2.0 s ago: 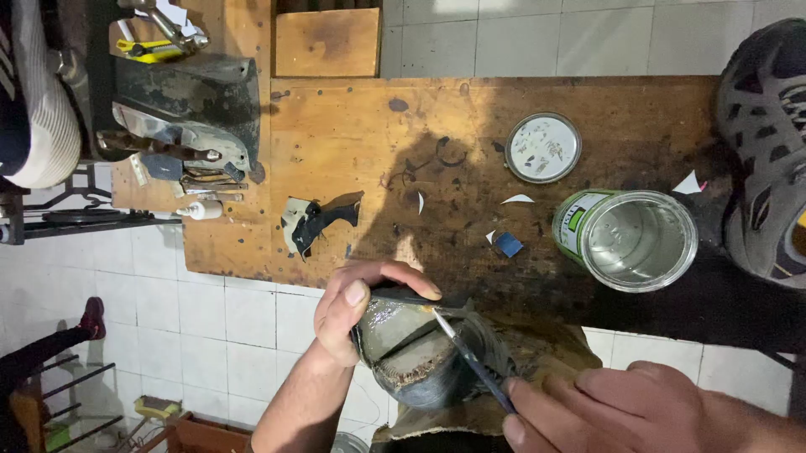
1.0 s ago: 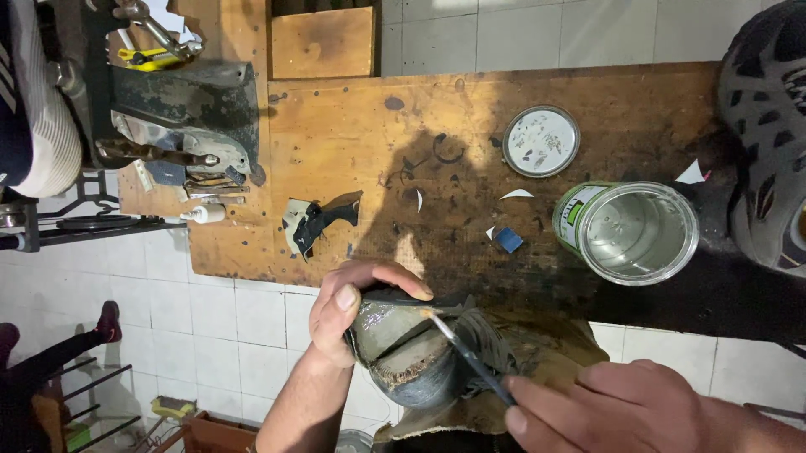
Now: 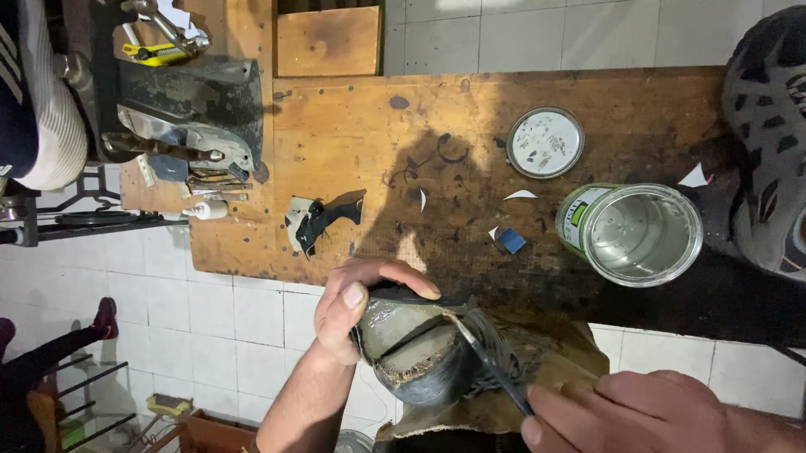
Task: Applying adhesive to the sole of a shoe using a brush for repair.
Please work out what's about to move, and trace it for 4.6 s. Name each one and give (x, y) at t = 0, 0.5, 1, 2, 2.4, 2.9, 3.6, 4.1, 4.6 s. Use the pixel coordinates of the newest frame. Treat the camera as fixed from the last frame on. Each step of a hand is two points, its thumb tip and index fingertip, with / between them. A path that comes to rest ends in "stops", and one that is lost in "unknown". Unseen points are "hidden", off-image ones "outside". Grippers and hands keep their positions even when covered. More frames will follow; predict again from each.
thin dark-handled glue brush: (491, 365) (485, 365) (479, 358) (494, 360) (505, 365) (481, 354) (488, 356) (481, 360) (686, 346)
left hand: (361, 295)/(427, 293) (358, 295)/(426, 296) (360, 297)/(429, 297) (363, 292)/(430, 291) (364, 294)/(429, 289) (363, 292)/(429, 287) (362, 294)/(429, 290) (366, 308)/(434, 303) (351, 324)/(421, 332)
right hand: (541, 412)/(531, 420) (541, 399)/(536, 417) (535, 419)/(525, 414) (539, 418)/(535, 418) (556, 425)/(548, 422) (531, 412)/(524, 407) (540, 415)/(535, 412) (551, 414)/(533, 398) (763, 340)/(753, 355)

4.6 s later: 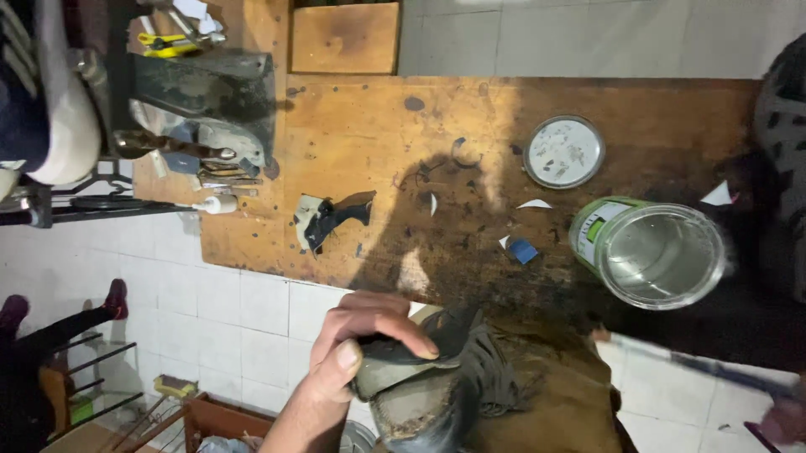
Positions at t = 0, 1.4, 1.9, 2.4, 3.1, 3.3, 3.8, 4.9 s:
grey shoe with peeled sole: (431, 384) (455, 368) (458, 364) (435, 378) (436, 378) (439, 376) (442, 379) (435, 389)
thin dark-handled glue brush: (690, 362) outside outside outside (520, 385) (520, 393) (502, 394) (509, 398)
left hand: (352, 353)/(425, 355) (381, 330)/(433, 326) (387, 309)/(443, 304) (374, 323)/(440, 321) (366, 325)/(435, 331) (365, 322)/(432, 326) (364, 325)/(433, 326) (381, 353)/(448, 351)
right hand: (771, 362)/(760, 376) outside outside unknown

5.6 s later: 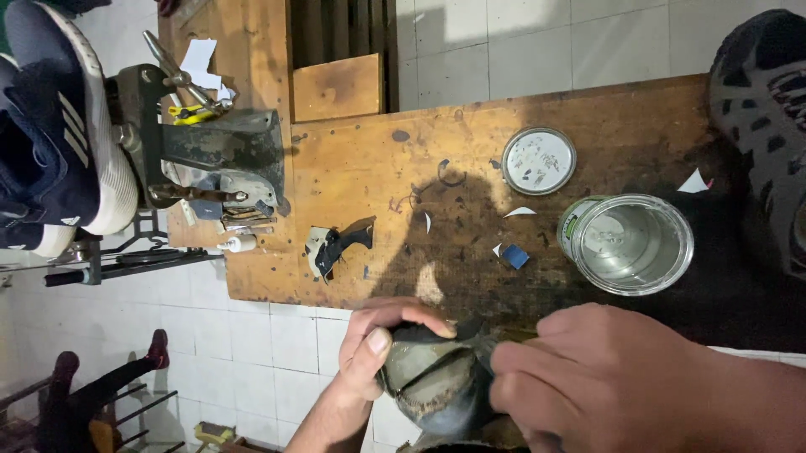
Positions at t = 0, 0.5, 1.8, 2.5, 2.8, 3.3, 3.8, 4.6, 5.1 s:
grey shoe with peeled sole: (437, 375) (463, 414) (459, 371) (461, 377) (460, 378) (454, 375) (455, 368) (463, 353) (468, 353)
thin dark-handled glue brush: (485, 362) hidden (501, 408) (501, 406) (509, 400) (557, 417) (528, 380) (572, 379) (517, 383)
left hand: (382, 340)/(443, 334) (417, 401)/(470, 382) (386, 340)/(446, 351) (385, 344)/(446, 344) (387, 346)/(447, 344) (381, 335)/(441, 339) (377, 320)/(435, 330) (388, 323)/(438, 347) (386, 319)/(442, 337)
right hand: (518, 412)/(527, 404) outside/(544, 447) (584, 446)/(584, 434) (578, 438)/(558, 432) (555, 439)/(556, 431) outside/(621, 440) (553, 428)/(574, 410) (624, 424)/(645, 400) (547, 423)/(574, 427)

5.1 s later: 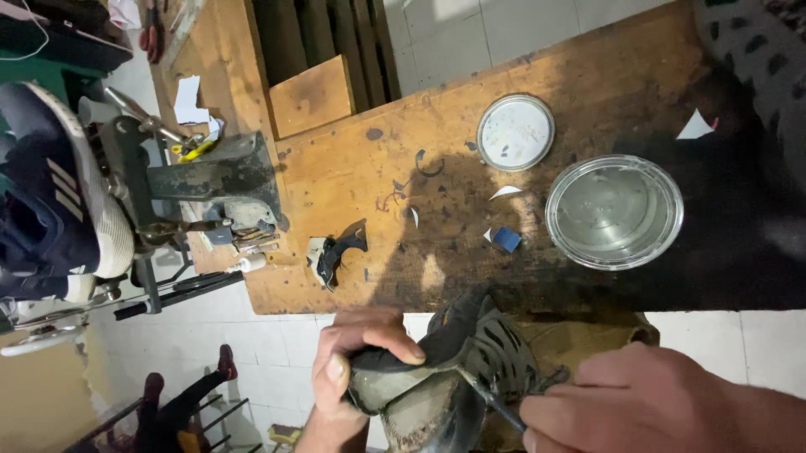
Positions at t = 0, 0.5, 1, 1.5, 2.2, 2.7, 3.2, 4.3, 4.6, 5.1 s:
grey shoe with peeled sole: (441, 380) (431, 396) (429, 403) (424, 414) (423, 417) (428, 418) (429, 421) (447, 410) (442, 407) (417, 413)
thin dark-handled glue brush: (500, 405) (483, 421) (478, 420) (481, 415) (485, 417) (480, 421) (476, 417) (673, 225) (668, 217) outside
left hand: (344, 358)/(420, 362) (340, 360)/(420, 345) (344, 365)/(425, 344) (347, 376)/(429, 356) (350, 380)/(434, 362) (354, 384)/(436, 362) (359, 388)/(439, 365) (382, 379)/(451, 360) (380, 379)/(454, 360) (370, 371)/(441, 355)
right hand: (534, 448)/(562, 452) outside outside outside outside outside outside/(498, 449) (695, 227)/(695, 218) (691, 214)/(691, 206) outside

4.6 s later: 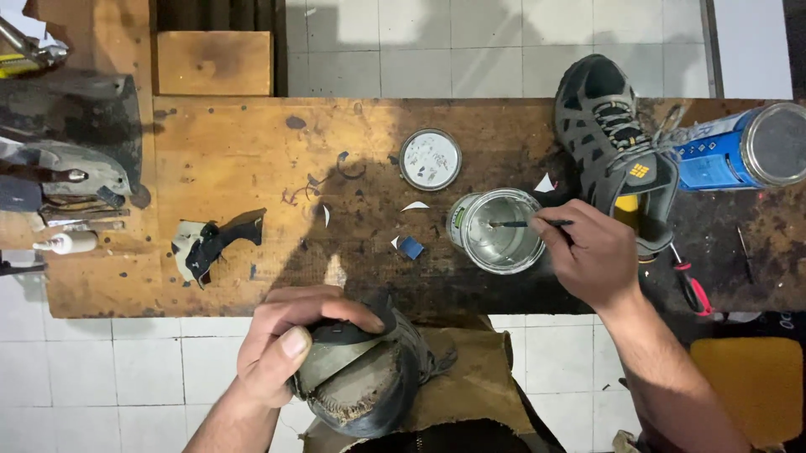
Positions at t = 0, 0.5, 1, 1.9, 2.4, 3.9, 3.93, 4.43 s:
grey shoe with peeled sole: (363, 370) (335, 381) (326, 381) stops
thin dark-handled glue brush: (526, 224) (597, 212) (465, 378) (406, 375) (417, 364) (419, 359) (413, 362) (436, 362)
left hand: (304, 342)/(371, 329) (289, 336)/(359, 323) (282, 334)/(356, 321) (281, 340)/(355, 326) stops
right hand: (540, 222)/(541, 217) (659, 212)/(646, 213) (531, 391)/(525, 383) (448, 386)/(431, 383) (454, 385)/(440, 373) (454, 364)/(432, 372) (444, 368)/(425, 374) (495, 391)/(477, 380)

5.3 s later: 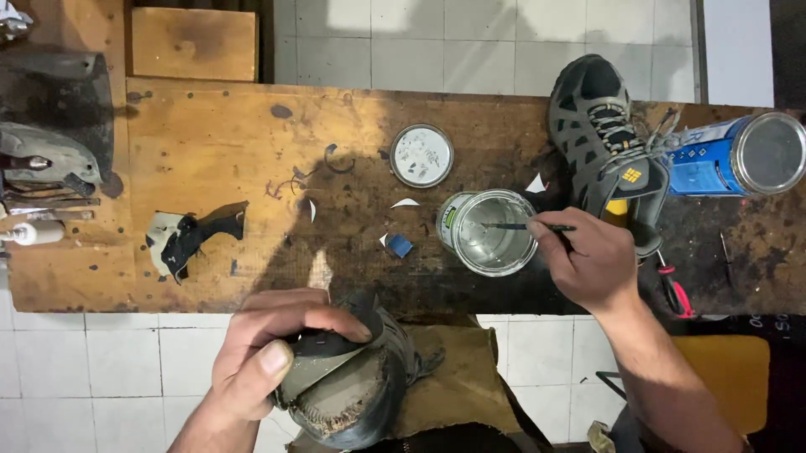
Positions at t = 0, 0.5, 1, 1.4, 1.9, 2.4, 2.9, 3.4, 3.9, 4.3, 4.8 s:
grey shoe with peeled sole: (353, 375) (333, 382) (310, 400) (308, 410) (310, 407) (310, 409) (308, 407) (305, 410) (306, 411) (307, 413) (313, 419)
thin dark-handled glue brush: (526, 226) (555, 225) (500, 286) (429, 366) (419, 375) (382, 390) (380, 385) (396, 383) (394, 384) (397, 387) (416, 394)
left hand: (285, 353)/(354, 339) (277, 348)/(349, 336) (265, 349)/(340, 337) (263, 355)/(338, 343) (264, 359)/(339, 342) (266, 361)/(341, 345) (266, 360)/(341, 343) (262, 365)/(339, 345) (263, 365)/(341, 347) (265, 369)/(342, 349) (269, 386)/(348, 359)
right hand: (538, 227)/(540, 221) (599, 211)/(590, 214) unknown

